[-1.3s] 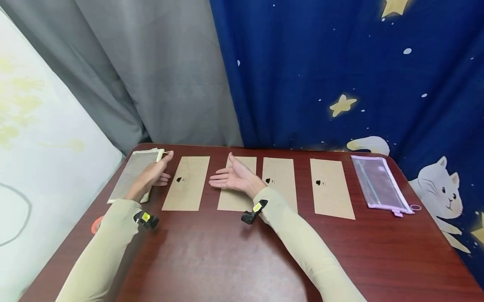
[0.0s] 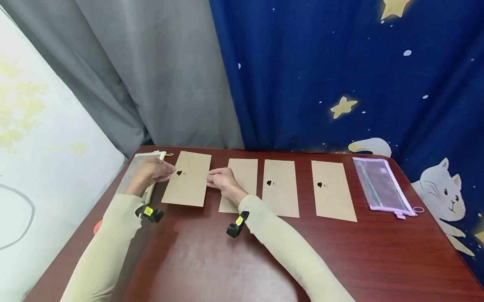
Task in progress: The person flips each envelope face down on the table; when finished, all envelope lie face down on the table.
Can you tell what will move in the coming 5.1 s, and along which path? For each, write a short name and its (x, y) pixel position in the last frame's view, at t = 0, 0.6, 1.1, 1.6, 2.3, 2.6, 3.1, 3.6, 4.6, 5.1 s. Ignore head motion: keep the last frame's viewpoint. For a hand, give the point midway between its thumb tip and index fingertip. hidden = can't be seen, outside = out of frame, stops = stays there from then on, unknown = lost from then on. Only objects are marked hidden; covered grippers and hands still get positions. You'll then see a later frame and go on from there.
brown paper envelope: (188, 178) (190, 170) (192, 158) (190, 157) (191, 163) (192, 163) (188, 175) (188, 181) (192, 182) (192, 182)
left hand: (169, 171) (172, 158) (177, 152) (177, 155) (180, 170) (173, 168) (167, 173) (168, 178) (177, 174) (211, 167)
right hand: (202, 177) (195, 171) (178, 172) (187, 170) (190, 160) (196, 159) (199, 170) (203, 181) (210, 173) (246, 170)

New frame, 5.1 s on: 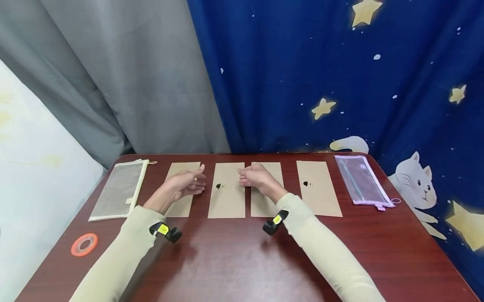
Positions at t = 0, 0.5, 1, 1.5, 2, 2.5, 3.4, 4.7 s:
brown paper envelope: (228, 190) (228, 190) (225, 187) (225, 183) (228, 178) (221, 171) (217, 157) (223, 168)
left hand: (199, 172) (205, 174) (204, 175) (203, 178) (208, 171) (206, 165) (208, 169) (201, 172)
right hand: (234, 173) (240, 178) (236, 179) (238, 178) (239, 177) (213, 175) (210, 167) (235, 166)

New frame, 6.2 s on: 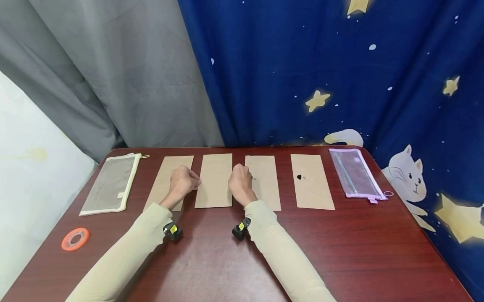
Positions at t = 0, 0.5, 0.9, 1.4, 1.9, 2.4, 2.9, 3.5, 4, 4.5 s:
brown paper envelope: (262, 182) (262, 182) (262, 182) (262, 182) (262, 180) (261, 177) (260, 175) (257, 169) (255, 160) (252, 154)
left hand: (195, 181) (205, 174) (233, 172) (239, 169) (239, 168) (238, 169) (239, 165) (243, 161) (244, 158) (247, 166)
right hand: (230, 177) (235, 178) (270, 173) (278, 175) (276, 176) (274, 176) (271, 177) (246, 176) (247, 175) (248, 167)

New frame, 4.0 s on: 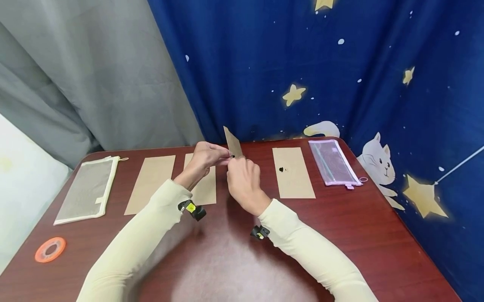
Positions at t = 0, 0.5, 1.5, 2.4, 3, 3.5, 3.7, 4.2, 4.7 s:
brown paper envelope: (236, 156) (232, 150) (243, 152) (244, 172) stops
left hand: (226, 155) (229, 163) (221, 163) (224, 177) (224, 176) (248, 171) (268, 170) (272, 166) (264, 169)
right hand: (229, 171) (229, 164) (254, 148) (253, 170) (261, 173) (289, 174) (303, 172) (305, 173) (296, 170)

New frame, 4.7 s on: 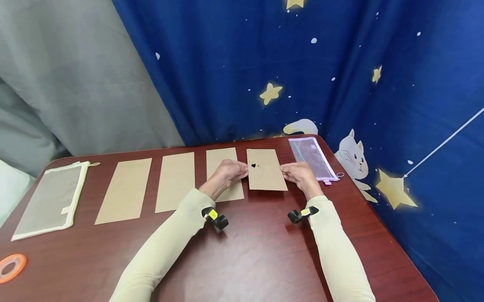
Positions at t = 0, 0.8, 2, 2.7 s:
brown paper envelope: (266, 169) (263, 157) (257, 149) (266, 155)
left hand: (244, 169) (247, 153) (250, 163) (246, 162)

